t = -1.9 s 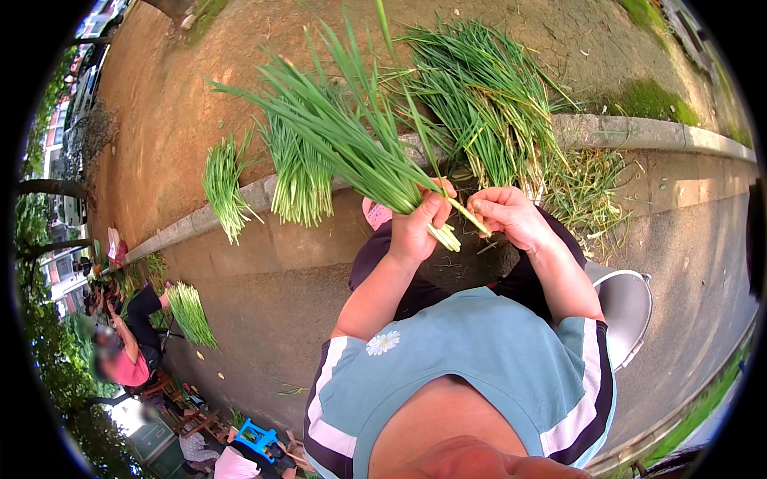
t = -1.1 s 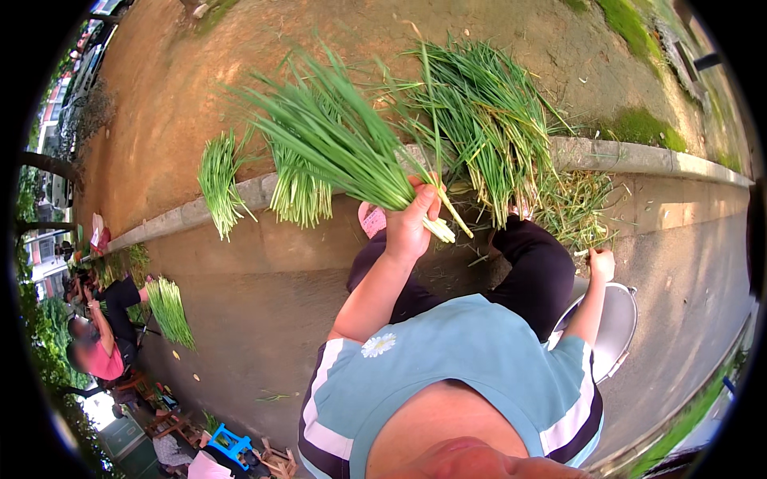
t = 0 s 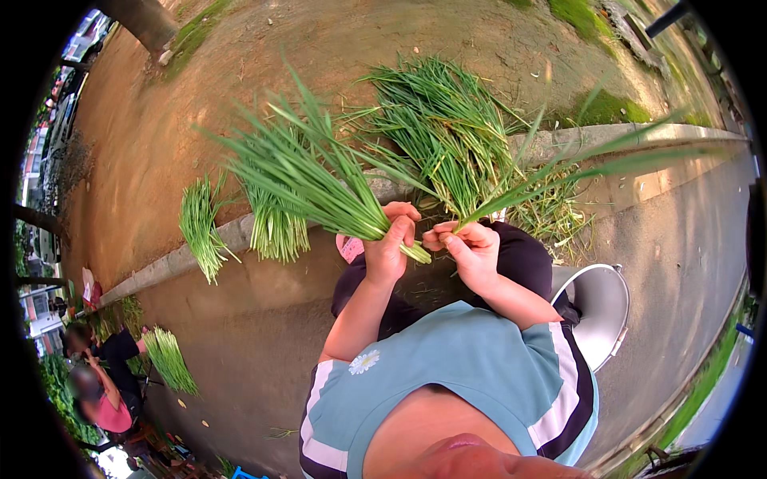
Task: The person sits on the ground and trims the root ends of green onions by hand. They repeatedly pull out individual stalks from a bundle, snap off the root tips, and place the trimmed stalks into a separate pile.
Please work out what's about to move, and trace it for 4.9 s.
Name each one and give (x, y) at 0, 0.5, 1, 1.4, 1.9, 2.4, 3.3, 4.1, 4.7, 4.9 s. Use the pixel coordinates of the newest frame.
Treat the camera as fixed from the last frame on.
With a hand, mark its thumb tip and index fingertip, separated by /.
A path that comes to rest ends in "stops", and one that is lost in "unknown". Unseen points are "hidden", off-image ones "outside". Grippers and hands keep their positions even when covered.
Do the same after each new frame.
bunch of green onions: (330, 194) (370, 184) (338, 190) (345, 190) (351, 186) (353, 177) (392, 176) (341, 186) (331, 180) (362, 162)
single green onion stalk: (527, 188) (506, 209) (500, 207) (500, 209) (504, 214) (505, 210) (496, 198) (473, 199) (642, 214) (676, 260)
left hand: (405, 221)/(405, 206) (422, 230)/(427, 223) (399, 223)/(403, 218) (400, 223)/(406, 219) (403, 220)/(408, 219) (415, 225)/(416, 223) (435, 234)/(430, 239) (398, 210)/(396, 213) (384, 201)/(383, 203) (411, 189)/(409, 191)
right hand: (445, 239)/(437, 228) (432, 233)/(424, 222) (486, 211)/(476, 205) (490, 212)/(481, 199) (493, 216)/(484, 201) (482, 218)/(475, 204) (445, 233)/(441, 228) (477, 231)/(461, 224) (646, 224)/(640, 212) (670, 253)/(667, 239)

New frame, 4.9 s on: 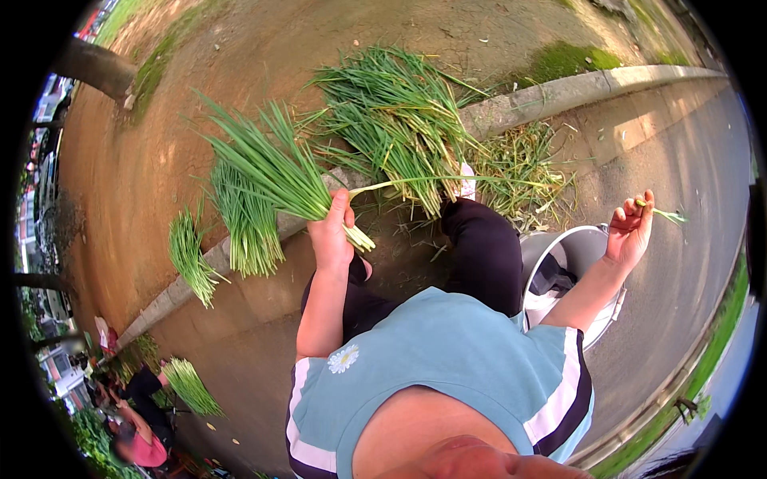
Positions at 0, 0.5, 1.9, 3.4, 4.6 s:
bunch of green onions: (288, 177) (520, 70) (371, 209) (351, 221) (330, 208)
single green onion stalk: (662, 213) (633, 241) (542, 229) (444, 234) (389, 195)
left hand: (339, 191)/(340, 193) (555, 128)/(547, 117) (421, 292)/(420, 280) (388, 285)/(390, 284) (354, 260)/(360, 264)
right hand: (653, 206)/(648, 191) (610, 245)/(598, 231) (555, 197)/(570, 170) (441, 233)/(433, 233) (497, 101)/(483, 103)

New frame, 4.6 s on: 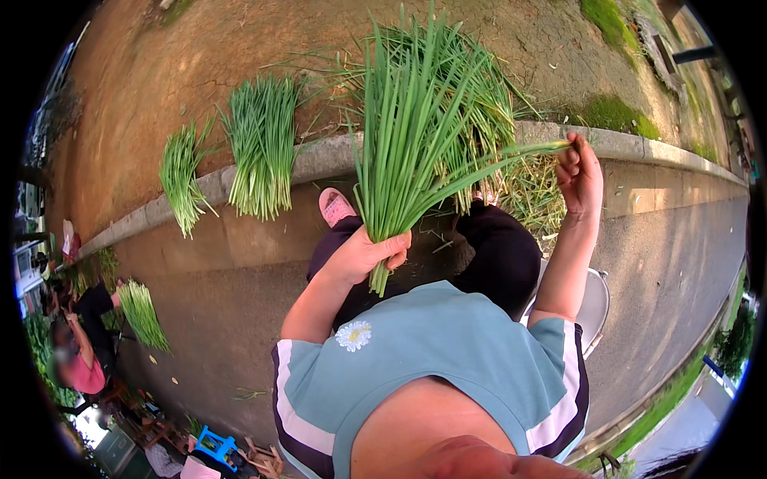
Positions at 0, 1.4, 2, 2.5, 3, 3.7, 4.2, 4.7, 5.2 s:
bunch of green onions: (395, 174) (277, 165) (285, 155) (286, 153) (305, 143) (380, 141) (335, 150) (327, 143) (352, 145)
green onion stalk with yellowed leaf: hidden hidden hidden (517, 104) (569, 101) (476, 158) (469, 162) (439, 161) (484, 187)
left hand: (407, 238)/(407, 244) (288, 200)/(297, 223) (301, 194)/(303, 218) (303, 193)/(306, 218) (321, 187)/(329, 209) (432, 244)/(441, 222) (408, 244)/(414, 235) (386, 261)/(383, 250) (401, 284)/(397, 260)
right hand: (583, 139)/(569, 134) (494, 117)/(500, 103) (479, 112)/(487, 109) (515, 119)/(518, 116) (568, 120)/(555, 106) (464, 214)/(436, 171) (437, 233)/(440, 214) (519, 182)/(524, 177) (632, 212)/(638, 204)

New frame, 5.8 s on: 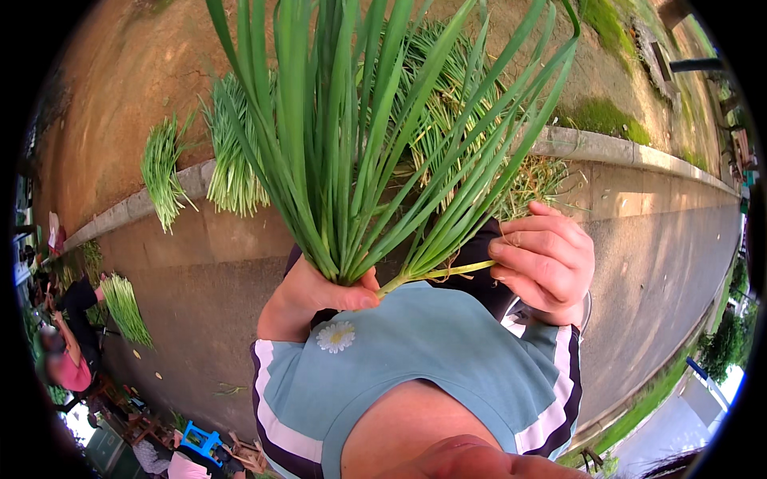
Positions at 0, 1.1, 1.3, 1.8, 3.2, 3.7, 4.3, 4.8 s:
bunch of green onions: (326, 162) (362, 177) (373, 180) (402, 179) (372, 167) (349, 173) (332, 180) (393, 190)
green onion stalk with yellowed leaf: (467, 210) (497, 233) (498, 226) (476, 193) (521, 208) (530, 252) (523, 268) (515, 251)
left hand: (371, 304)/(364, 285) (381, 318)/(382, 287) (392, 315)/(397, 276) (414, 293)/(415, 258) (416, 293)/(413, 270) (402, 283)/(397, 271) (397, 272)/(392, 269) (425, 304)/(420, 282)
right hand: (495, 266)/(500, 248) (517, 297)/(501, 274) (504, 298)/(490, 279) (454, 268)/(454, 249) (528, 209)/(521, 200) (454, 285)/(447, 268) (451, 300)/(454, 288) (448, 299)/(446, 278)

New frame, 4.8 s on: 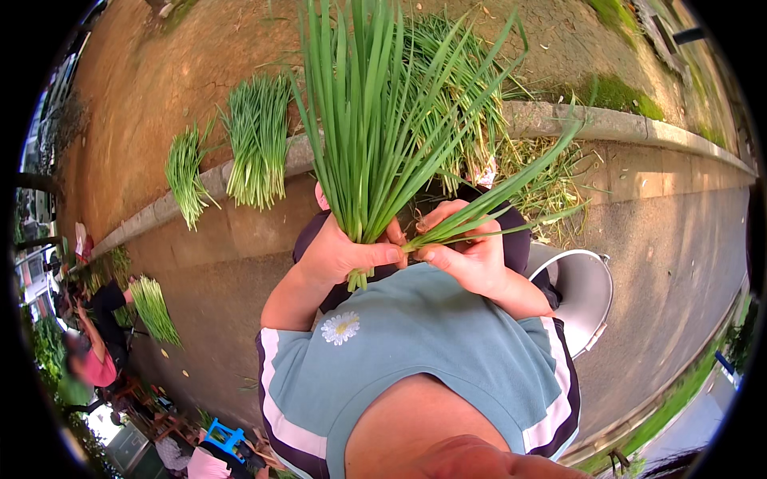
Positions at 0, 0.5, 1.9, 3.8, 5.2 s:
bunch of green onions: (363, 150) (377, 149) (314, 171) (309, 190) (315, 158)
green onion stalk with yellowed leaf: (491, 201) (489, 184) (444, 184) (377, 228) (376, 215)
left hand: (400, 256)/(398, 237) (412, 247)/(427, 227) (386, 231)/(388, 231) (372, 226)/(373, 230) (375, 208)/(376, 205)
right hand: (425, 253)/(423, 232) (445, 234)/(445, 224) (419, 233)/(404, 218) (553, 187)/(568, 167) (399, 232)/(391, 230)

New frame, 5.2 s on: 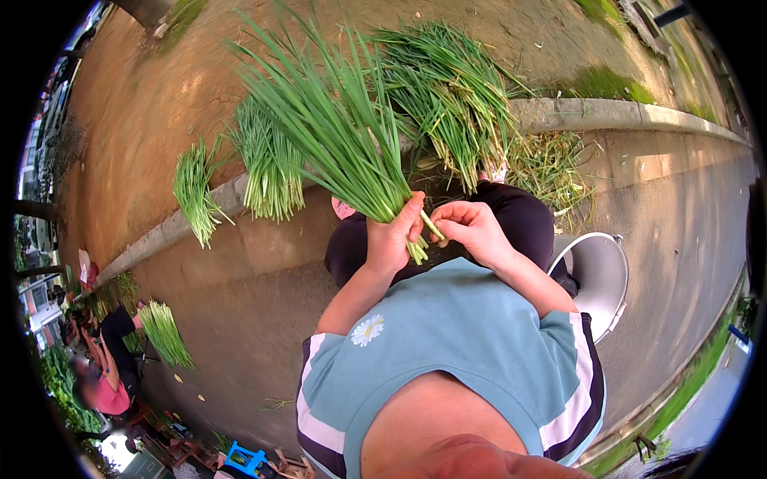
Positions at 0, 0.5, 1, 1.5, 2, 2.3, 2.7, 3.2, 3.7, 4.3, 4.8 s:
bunch of green onions: (354, 156) (368, 148) (383, 142) (386, 142) (383, 141) (340, 157) (339, 149) (348, 147) (333, 149) (413, 150) (459, 149)
green onion stalk with yellowed leaf: (417, 208) (414, 190) (420, 190) (428, 191) (420, 194) (400, 184) (408, 180) (406, 185) (400, 196) hidden hidden
left hand: (416, 201)/(416, 199) (409, 192)/(423, 191) (410, 181)/(424, 185) (422, 187)/(431, 190) (416, 183)/(423, 189) (396, 176)/(399, 174) (403, 176)/(406, 173) (407, 180)/(407, 183) (390, 172)/(397, 177) (427, 216)/(427, 218) (448, 234)/(444, 236)
right hand: (440, 224)/(431, 222) (445, 209)/(435, 210) (449, 211)/(436, 206) (452, 197)/(452, 191) (465, 185)/(465, 179) (544, 159)/(547, 152) (538, 163)/(536, 155) (422, 206)/(420, 207) (418, 214)/(423, 209) (413, 207)/(393, 181) (466, 136)/(448, 112)

